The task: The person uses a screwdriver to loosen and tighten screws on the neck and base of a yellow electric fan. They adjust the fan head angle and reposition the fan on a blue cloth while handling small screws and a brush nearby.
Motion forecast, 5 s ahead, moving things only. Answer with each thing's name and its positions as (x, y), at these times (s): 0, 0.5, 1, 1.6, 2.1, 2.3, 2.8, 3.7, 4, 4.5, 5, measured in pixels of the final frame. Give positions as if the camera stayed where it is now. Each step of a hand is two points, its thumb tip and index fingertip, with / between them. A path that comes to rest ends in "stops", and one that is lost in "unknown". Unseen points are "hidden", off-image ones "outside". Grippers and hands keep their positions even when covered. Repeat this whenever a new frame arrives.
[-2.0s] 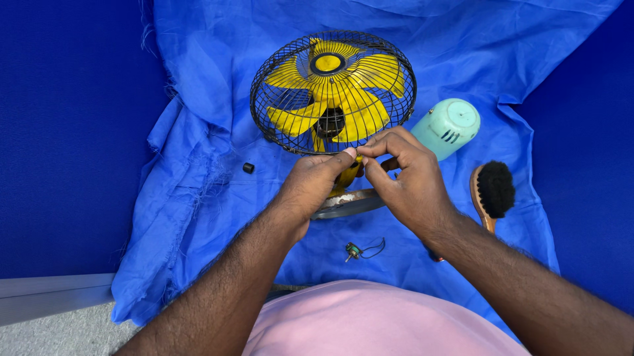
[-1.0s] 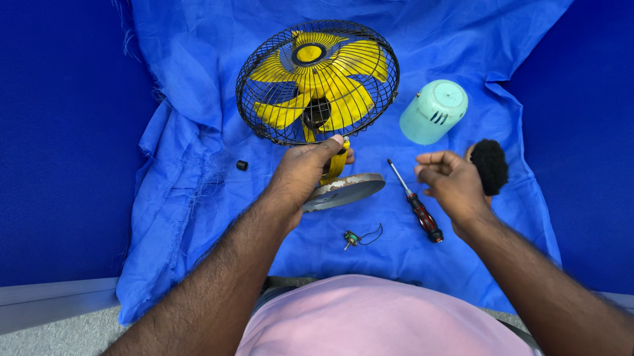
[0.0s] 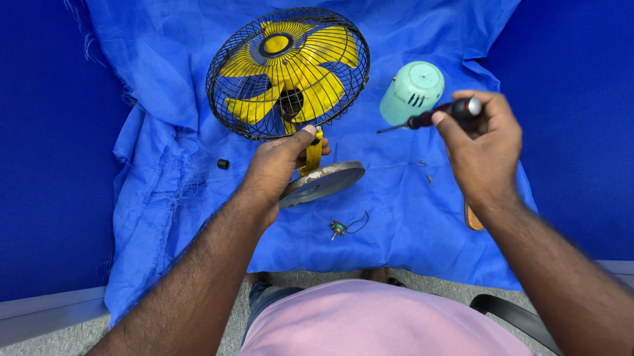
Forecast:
red and black screwdriver: (432, 118) (363, 46) (334, 36) (297, 36) (306, 28) (303, 29) (317, 31) (315, 28) (302, 32) (301, 37) (332, 33)
left hand: (311, 129)/(325, 143) (312, 129)/(327, 148) (315, 131)/(329, 150) (319, 132)/(334, 152) (319, 135)/(332, 155) (322, 135)/(334, 154) (318, 132)/(331, 152) (320, 132)/(333, 151) (322, 133)/(334, 155) (323, 134)/(335, 154) (314, 131)/(329, 147)
right hand: (437, 117)/(456, 100) (413, 7)/outside (382, 7)/outside (336, 26)/outside (356, 20)/outside (338, 18)/outside (357, 14)/outside outside (327, 10)/outside (339, 18)/outside (382, 30)/outside

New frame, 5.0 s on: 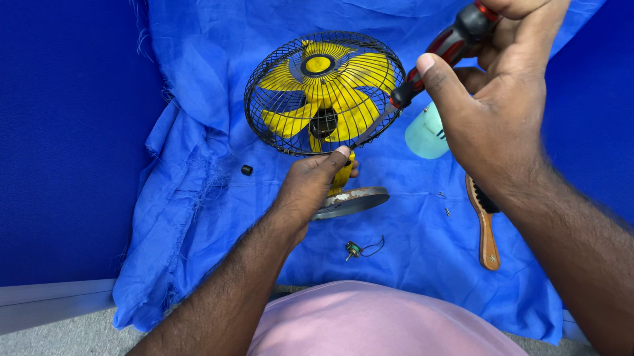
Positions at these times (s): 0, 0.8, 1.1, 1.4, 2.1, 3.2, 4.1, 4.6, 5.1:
red and black screwdriver: (416, 81) (454, 122) (396, 152) (393, 149) (392, 149) (394, 151) (401, 160) (418, 159) (502, 222)
small metal screw: (352, 150) (357, 150) (358, 151) (357, 151) (354, 149) (354, 152) (359, 150) (378, 140) (458, 194)
right hand: (429, 65)/(485, 20) (425, 102)/(436, 76) (362, 158)/(366, 151) (363, 153)/(364, 148) (359, 150)/(366, 145) (360, 151)/(363, 151) (366, 155)/(361, 152) (384, 146)/(386, 143) (458, 193)/(460, 193)

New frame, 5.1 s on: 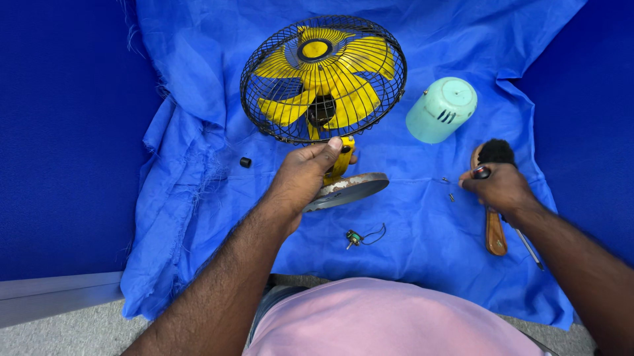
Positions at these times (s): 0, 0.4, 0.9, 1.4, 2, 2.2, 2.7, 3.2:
yellow electric fan: (324, 104) (325, 105) (328, 103) (333, 110) (335, 110) (334, 111) (332, 111) (339, 116)
red and black screwdriver: (505, 213) (477, 202) (482, 182) (408, 143) (405, 156) (404, 157) (404, 169) (401, 178)
small metal screw: (461, 184) (448, 199) (455, 205) (455, 205) hidden hidden hidden hidden
small metal screw: (452, 197) (445, 179) (435, 151) (351, 127) (353, 143) (352, 144) (354, 144) (364, 147)
left hand: (337, 139)/(353, 155) (332, 139)/(349, 157) (336, 138)/(351, 155) (343, 145)/(362, 158) (346, 150)/(362, 165) (347, 154)/(361, 158) (356, 157)/(345, 141) (356, 160)/(350, 143)
right hand: (461, 183)/(463, 183) (450, 199)/(461, 197) (441, 150)/(437, 152) (358, 131)/(358, 127) (358, 146)/(355, 144) (359, 149)/(356, 145) (362, 149)/(357, 144) (364, 157)/(369, 146)

